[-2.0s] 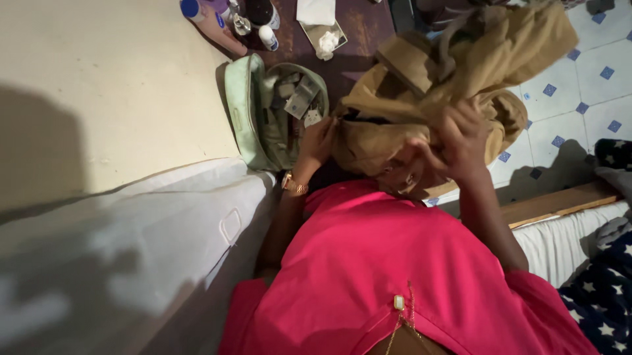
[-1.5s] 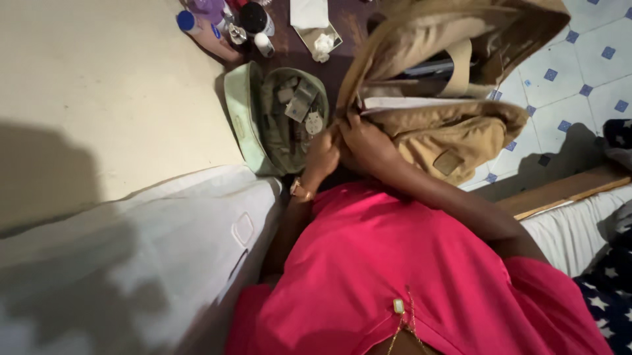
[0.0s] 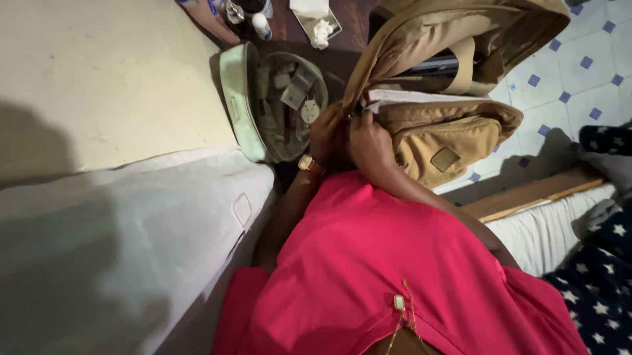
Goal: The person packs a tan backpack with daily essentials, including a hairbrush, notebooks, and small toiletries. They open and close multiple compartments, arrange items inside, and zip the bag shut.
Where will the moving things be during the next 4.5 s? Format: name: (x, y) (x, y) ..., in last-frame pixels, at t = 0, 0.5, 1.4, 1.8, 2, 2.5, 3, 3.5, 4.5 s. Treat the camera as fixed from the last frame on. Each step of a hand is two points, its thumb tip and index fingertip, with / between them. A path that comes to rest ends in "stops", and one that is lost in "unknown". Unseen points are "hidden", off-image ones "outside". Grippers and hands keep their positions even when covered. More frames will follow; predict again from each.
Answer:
tan backpack: (444, 87) (449, 84) (439, 92) (445, 104) (446, 108) (444, 106) (441, 104) (443, 106) (450, 110)
left hand: (344, 121)/(347, 107) (346, 124)/(351, 105) (348, 113)/(350, 98) (352, 116)/(356, 105) (352, 116)/(354, 109) (354, 113)/(358, 104) (356, 110)/(354, 106) (349, 116)/(354, 106) (365, 115)/(363, 108)
right hand: (359, 135)/(361, 127) (342, 128)/(361, 124) (350, 122)/(362, 120) (357, 126)/(365, 123) (362, 128)/(366, 126) (365, 116)/(372, 123) (365, 112)/(366, 111) (372, 114)/(370, 118) (377, 118)/(381, 126)

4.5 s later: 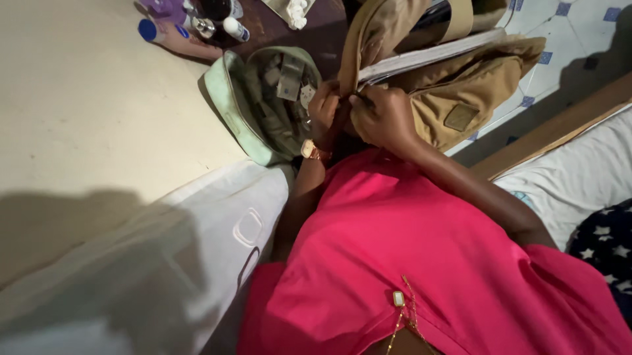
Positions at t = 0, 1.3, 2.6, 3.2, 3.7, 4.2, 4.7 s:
tan backpack: (433, 64) (419, 69) (435, 67) (435, 66) (424, 62) (423, 65) (422, 67)
left hand: (347, 99)/(344, 91) (353, 100)/(350, 92) (421, 50)/(376, 57) (358, 63)/(368, 57) (347, 82)/(360, 88) (350, 71)/(367, 69) (383, 106)/(365, 68)
right hand: (352, 101)/(361, 107) (356, 109)/(359, 96) (398, 83)/(414, 80) (352, 118)/(362, 111) (369, 101)/(377, 101) (363, 101)/(379, 101) (400, 102)/(404, 84)

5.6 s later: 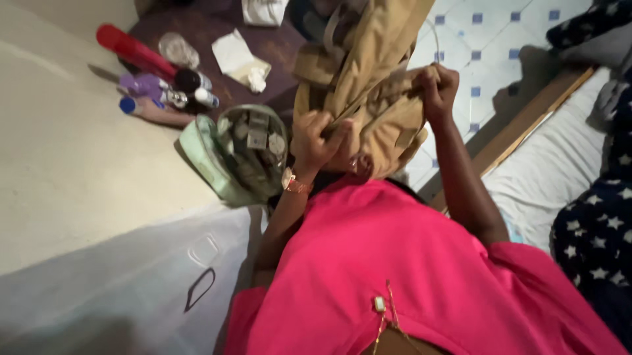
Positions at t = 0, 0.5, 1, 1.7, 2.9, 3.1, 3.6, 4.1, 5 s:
tan backpack: (370, 94) (375, 98) (367, 99) (381, 121) (385, 118) (380, 121) (366, 135) (364, 144) (360, 135)
left hand: (347, 125)/(325, 133) (323, 143)/(310, 153) outside (359, 112)/(353, 122) (383, 199)/(396, 169) (376, 191)/(379, 176) (386, 200)/(394, 192) (388, 204)/(395, 196) (385, 193)/(392, 186)
right hand: (429, 73)/(422, 84) (450, 96)/(439, 111) (452, 107)/(432, 121) (399, 152)/(412, 151) (387, 217)/(410, 209) (387, 216)/(413, 208) (383, 98)/(384, 94) (385, 99)/(393, 115) (386, 111)/(395, 126)

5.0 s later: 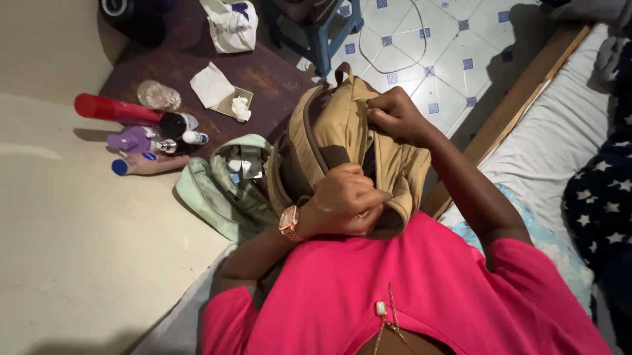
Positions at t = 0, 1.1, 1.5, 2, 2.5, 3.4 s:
tan backpack: (348, 153) (354, 153) (354, 155) (365, 137) (369, 124) (359, 100)
left hand: (380, 210)/(386, 203) (389, 191)/(396, 184) (393, 191)/(401, 181) (366, 62)/(376, 56) (403, 42)/(407, 53) (328, 46)/(321, 53)
right hand: (371, 121)/(383, 134) (378, 117)/(389, 129) (379, 131)/(398, 140) (399, 54)/(409, 75) (400, 48)/(413, 71) (414, 10)/(437, 45)

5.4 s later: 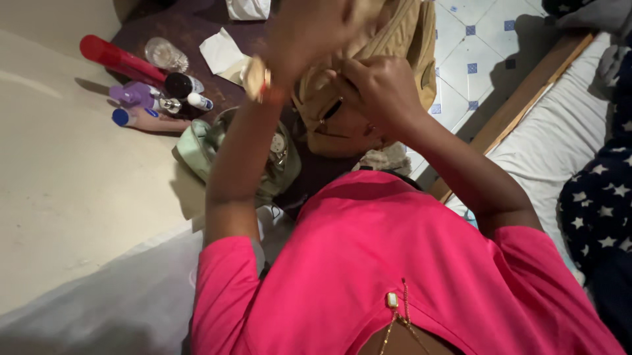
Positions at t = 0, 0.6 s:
right hand: (334, 82)/(352, 83) (355, 115)/(356, 107)

